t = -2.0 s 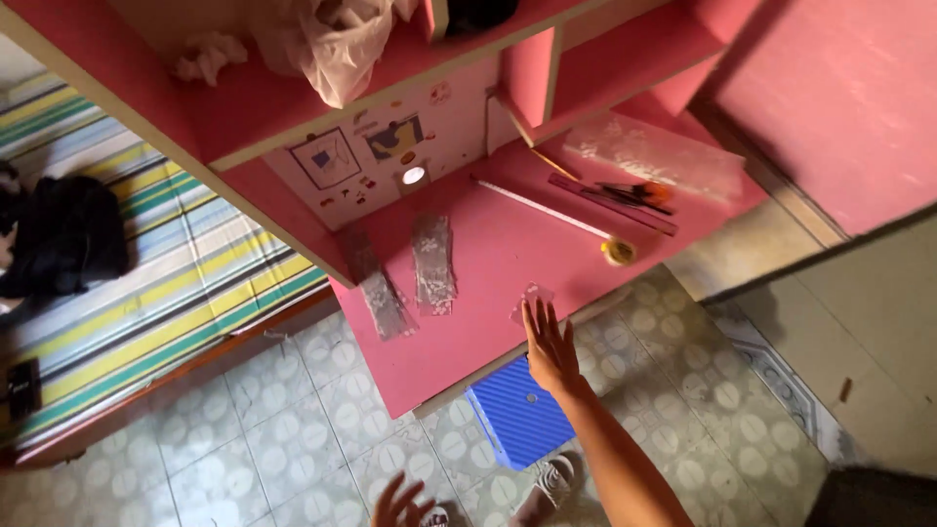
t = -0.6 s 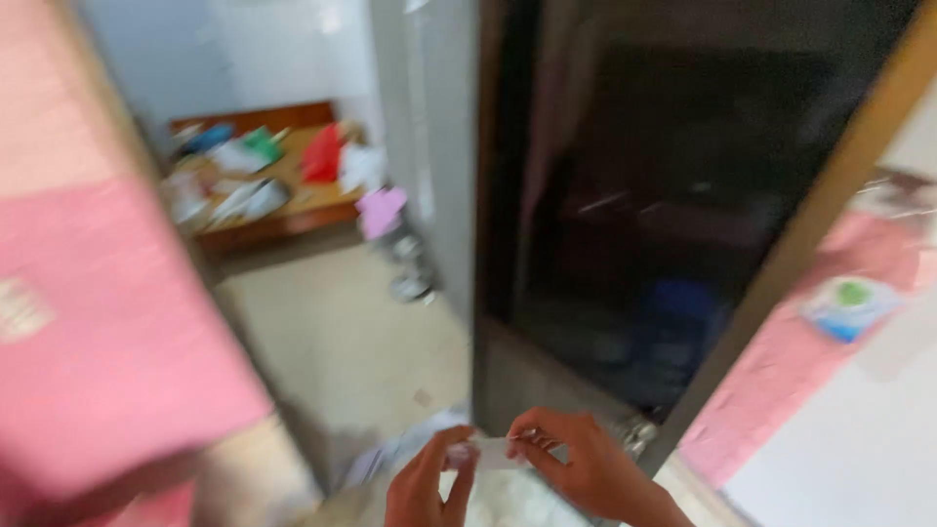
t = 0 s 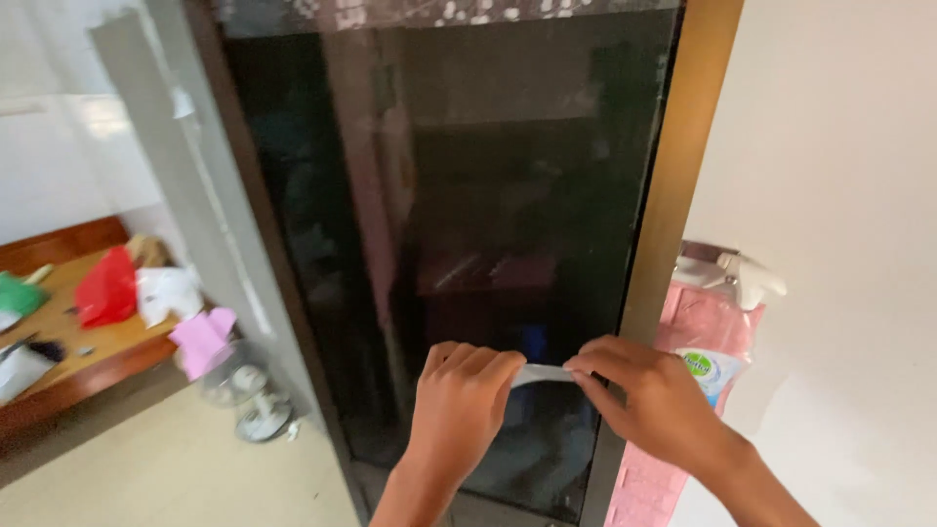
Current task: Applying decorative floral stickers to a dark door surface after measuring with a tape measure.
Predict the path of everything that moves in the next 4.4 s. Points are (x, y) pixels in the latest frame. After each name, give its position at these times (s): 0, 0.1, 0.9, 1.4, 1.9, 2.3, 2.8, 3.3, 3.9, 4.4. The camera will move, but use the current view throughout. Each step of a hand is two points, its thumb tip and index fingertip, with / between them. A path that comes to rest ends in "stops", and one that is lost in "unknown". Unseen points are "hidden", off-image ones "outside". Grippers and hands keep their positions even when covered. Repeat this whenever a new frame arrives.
small floral sticker piece: (543, 373) (546, 342) (491, 289) (483, 268) (470, 266) (473, 255) (542, 140) (545, 89) (556, 73) (586, 57)
Dettol spray bottle: (709, 351) (709, 351) (698, 334) (566, 321) (720, 321) (703, 340) (668, 334) stops
left hand: (509, 367)/(516, 371) (501, 349)/(512, 352) (470, 299)/(475, 286) (462, 281)/(468, 267) (445, 275)/(453, 265) (447, 261)/(458, 246) (521, 126)/(516, 131) (520, 73)/(512, 80) (546, 139)/(546, 80) (575, 121)/(576, 61)
right hand: (580, 372)/(572, 363) (587, 349)/(579, 339) (721, 291)/(773, 248) (618, 260)/(629, 266) (792, 224)/(812, 233) (749, 265)/(760, 269) (681, 202)/(709, 173) (531, 169)/(539, 106) (561, 146)/(576, 86) (582, 127)/(605, 69)

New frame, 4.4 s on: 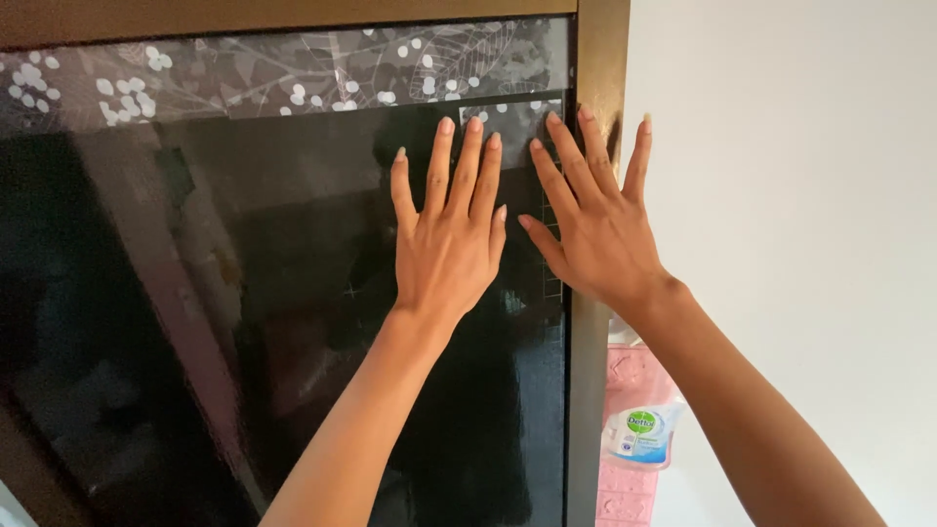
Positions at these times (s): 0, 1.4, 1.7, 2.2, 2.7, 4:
small floral sticker piece: (511, 132) (524, 122) (525, 122) (527, 121) (528, 124) hidden
left hand: (502, 202)/(496, 136) (509, 191)/(511, 126) (508, 190)/(512, 125) (511, 193)/(512, 125) (499, 213)/(494, 151) unknown
right hand: (516, 209)/(531, 144) (527, 200)/(544, 131) (527, 200)/(546, 129) (530, 203)/(551, 129) (549, 226)/(568, 158) outside

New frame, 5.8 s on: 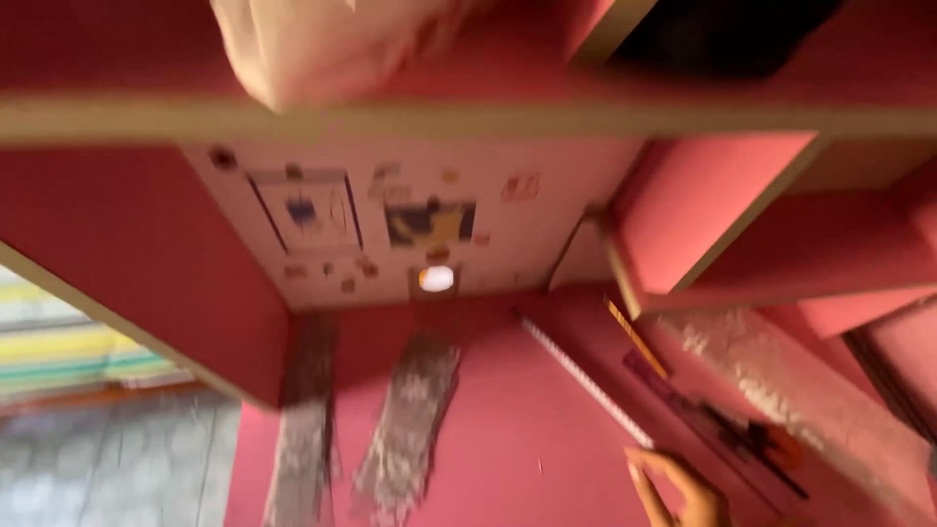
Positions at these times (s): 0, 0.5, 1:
right hand: (636, 465)/(628, 451) (704, 135)/(776, 60) unknown

